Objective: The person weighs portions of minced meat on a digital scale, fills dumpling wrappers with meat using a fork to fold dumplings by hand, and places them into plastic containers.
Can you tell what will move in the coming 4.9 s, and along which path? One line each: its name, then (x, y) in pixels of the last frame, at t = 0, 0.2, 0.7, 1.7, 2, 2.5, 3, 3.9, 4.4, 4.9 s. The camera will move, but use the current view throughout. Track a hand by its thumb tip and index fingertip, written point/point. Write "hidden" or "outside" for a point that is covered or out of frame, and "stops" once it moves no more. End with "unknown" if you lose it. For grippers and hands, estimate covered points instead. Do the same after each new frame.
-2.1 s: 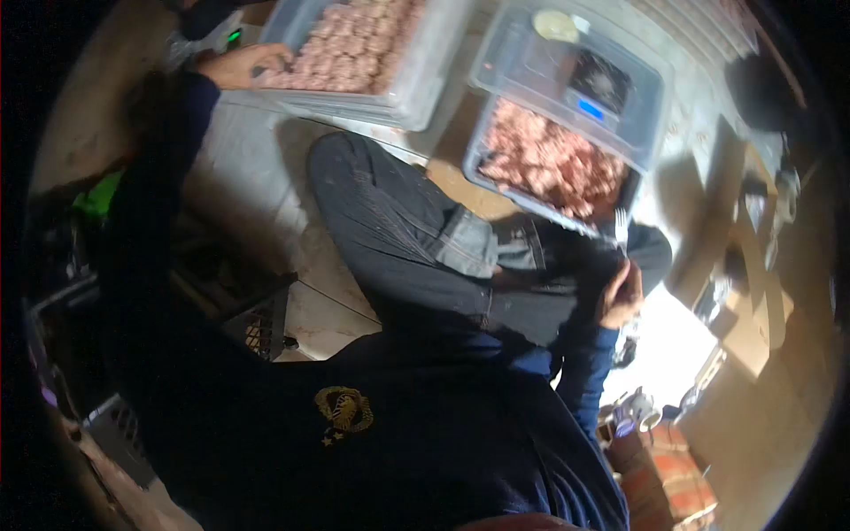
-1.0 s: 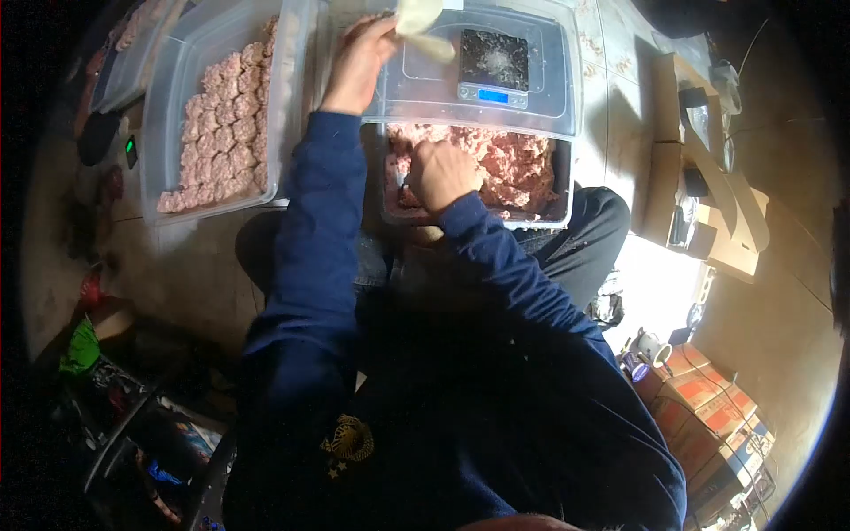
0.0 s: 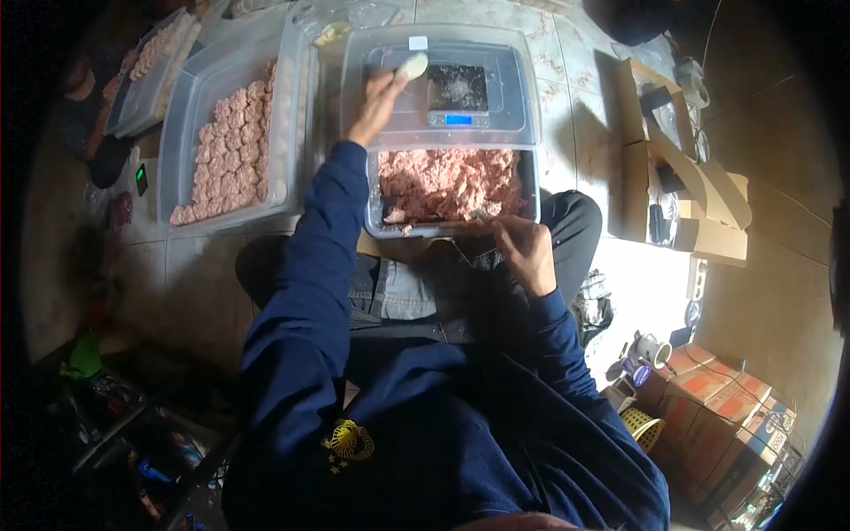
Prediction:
metal fork: (486, 216) (492, 209) (468, 215) (473, 210) (477, 200) (434, 207) (482, 234) (424, 223) (413, 243) (427, 255)
round dumpling wrapper: (413, 66) (401, 64) (446, 188) (418, 197) (413, 191) (410, 205) (399, 199) (399, 211) (388, 226) (394, 240)
round dumpling wrapper: (382, 119) (386, 99) stops
left hand: (409, 82)/(412, 70) (385, 58)/(392, 61) (420, 177)/(445, 165) (403, 188)/(415, 168) (391, 184)/(404, 165) (413, 209)/(407, 168) (390, 192)/(394, 171) (377, 197)/(402, 180) (360, 209)/(391, 196) (413, 266)/(417, 226)
right hand: (497, 224)/(495, 222) (500, 219)/(496, 218) (478, 223)/(476, 221) (491, 227)/(492, 226) (492, 232)/(491, 223) (454, 239)/(454, 226) (492, 251)/(490, 259) (451, 240)/(452, 238) (430, 246)/(435, 246) (448, 277)/(449, 274)

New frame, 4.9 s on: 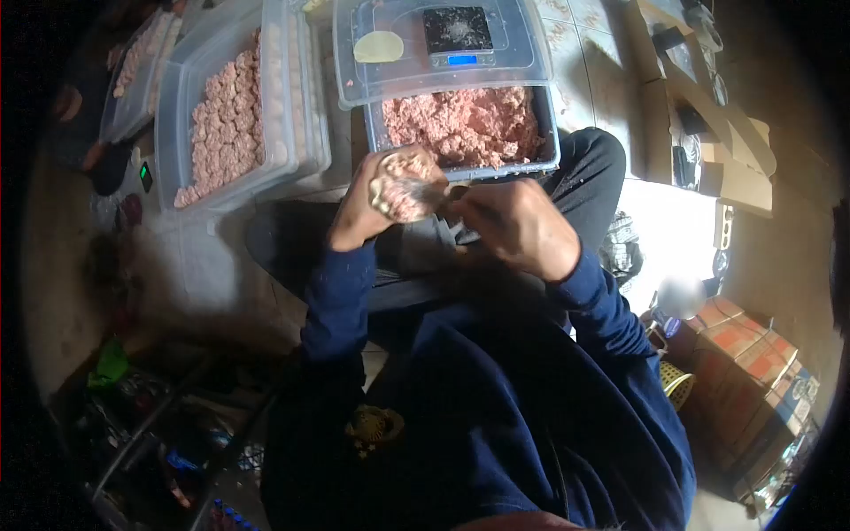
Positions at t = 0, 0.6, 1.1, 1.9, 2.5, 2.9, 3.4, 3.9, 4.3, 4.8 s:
metal fork: (438, 194) (459, 201) (447, 185) (419, 177) (410, 180) (404, 191) (401, 112) (419, 171) (416, 203) (412, 194)
round dumpling wrapper: (405, 187) (422, 196) (406, 184) (373, 153) (391, 163) (379, 188) (329, 196) (374, 167) (383, 191) (379, 190)
left hand: (426, 211)/(427, 168) (473, 200)/(464, 177) (473, 209)/(436, 163) (420, 191)/(416, 114) (443, 191)/(420, 157) (422, 195)/(397, 187) (368, 178)/(366, 173) (411, 176)/(397, 161) (424, 208)/(411, 189) (428, 211)/(419, 173)
right hand: (464, 216)/(465, 213) (489, 211)/(483, 213) (482, 211)/(478, 213) (459, 193)/(453, 188) (457, 200)/(468, 195) (440, 210)/(454, 207) (415, 119)/(422, 125) (454, 180)/(462, 176) (449, 213)/(463, 211) (453, 208)/(467, 211)

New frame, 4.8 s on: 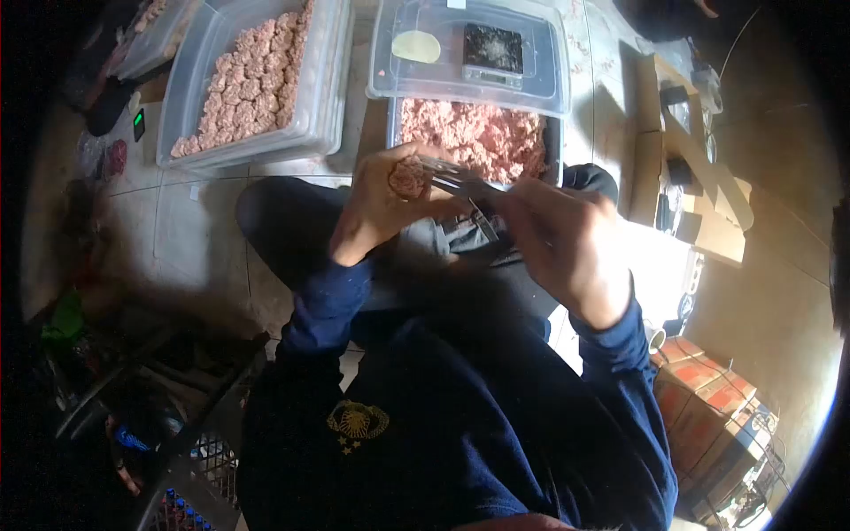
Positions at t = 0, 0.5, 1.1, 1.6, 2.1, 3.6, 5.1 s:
metal fork: (465, 183) (466, 203) (488, 188) (572, 131) (566, 184) (557, 184) hidden
round dumpling wrapper: (409, 178) (411, 199) (439, 170) (482, 75) (502, 43) (236, 34) hidden
left hand: (454, 208)/(450, 170) (458, 218)/(445, 198) (486, 194)/(483, 153) (516, 102)/(510, 68) (518, 67)/(516, 41) (235, 53)/(257, 23) (382, 48)/(398, 29)
right hand: (504, 203)/(511, 209) (508, 220)/(513, 227) (524, 211)/(532, 217) (596, 156)/(589, 166) (575, 199)/(580, 221) (573, 199)/(567, 204) (493, 165)/(495, 164)

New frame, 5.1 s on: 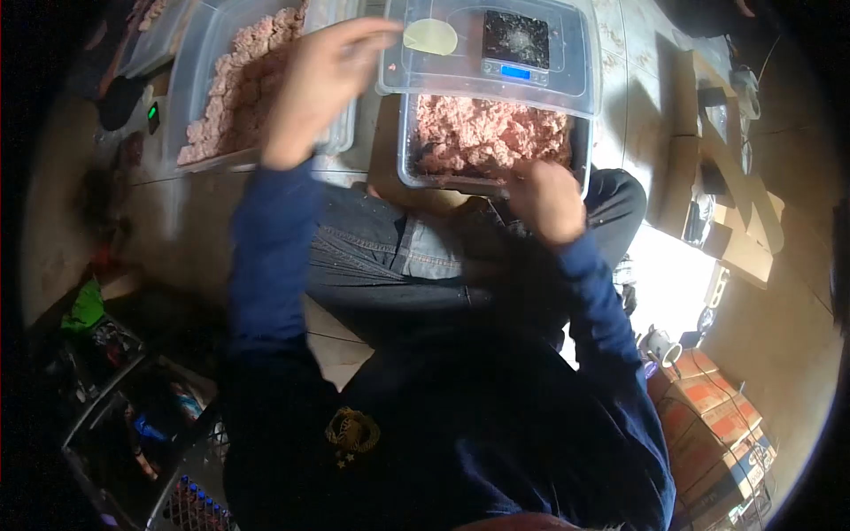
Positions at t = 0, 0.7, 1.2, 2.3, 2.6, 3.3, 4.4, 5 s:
metal fork: hidden hidden hidden (423, 154) (416, 185) (446, 125) (428, 200) (453, 231)
round dumpling wrapper: (430, 37) (388, 70) (422, 141) (402, 159) (401, 190) (345, 189) (393, 167) (411, 211)
left hand: (380, 50)/(399, 26) (333, 59)/(379, 52) (395, 136)/(424, 121) (388, 153)/(408, 143) (385, 186)/(401, 168) (343, 183)/(358, 166) (387, 167)/(404, 136) (444, 242)/(454, 198)
right hand: (512, 173)/(515, 171) (466, 114)/(472, 125) (509, 188)/(491, 172) (489, 179)/(451, 150) (475, 210)/(444, 178) (457, 125)/(456, 126) (469, 224)/(464, 215) (508, 256)/(502, 252)

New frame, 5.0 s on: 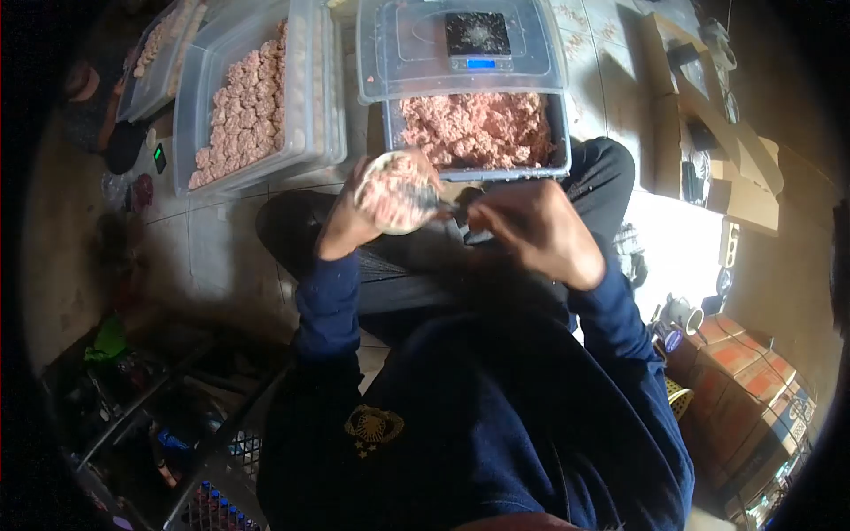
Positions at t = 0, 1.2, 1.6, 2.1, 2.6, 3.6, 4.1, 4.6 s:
metal fork: (432, 200) (489, 202) (457, 184) (456, 182) (462, 178) (481, 167) (552, 146) (495, 186)
round dumpling wrapper: (396, 192) (434, 191) (420, 154) (424, 155) (422, 160) (424, 155) (436, 140) (462, 171)
left hand: (430, 216)/(432, 175) (500, 226)/(478, 144) (500, 185)/(443, 132) (457, 162)/(461, 145) (456, 176)/(442, 160) (448, 155)/(448, 134) (474, 150)/(456, 140) (502, 194)/(480, 175)
right hand: (485, 214)/(481, 214) (529, 219)/(526, 218) (492, 220)/(488, 216) (517, 199)/(513, 196) (508, 202)/(509, 198) (527, 190)/(527, 195) (581, 184)/(574, 162) (543, 212)/(540, 200)

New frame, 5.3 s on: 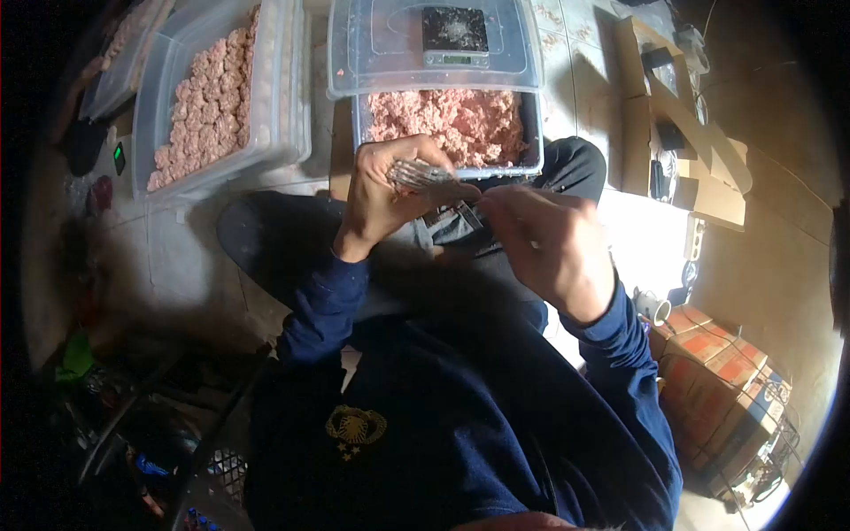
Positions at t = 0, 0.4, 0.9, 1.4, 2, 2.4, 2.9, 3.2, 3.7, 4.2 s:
metal fork: (438, 182) (451, 193) (565, 116) (555, 151) (553, 155) (555, 158) (553, 154) (551, 160) (546, 154) (545, 155)
round dumpling wrapper: (410, 174) (420, 170) (438, 67) (458, 19) (472, 16) (464, 19) (460, 24) (436, 12) (139, 153) (150, 154)
left hand: (458, 193)/(443, 177) (477, 192)/(439, 185) (486, 99)/(471, 61) (478, 44)/(465, 26) outside (459, 16)/outside (469, 37)/(469, 2) (447, 19)/(453, 1) (143, 159)/(147, 143) (153, 171)/(158, 150)
right hand: (506, 211)/(502, 200) (514, 214)/(512, 208) (595, 151)/(589, 156) (573, 174)/(573, 187) (571, 177)/(569, 188) (567, 176)/(563, 184) stops

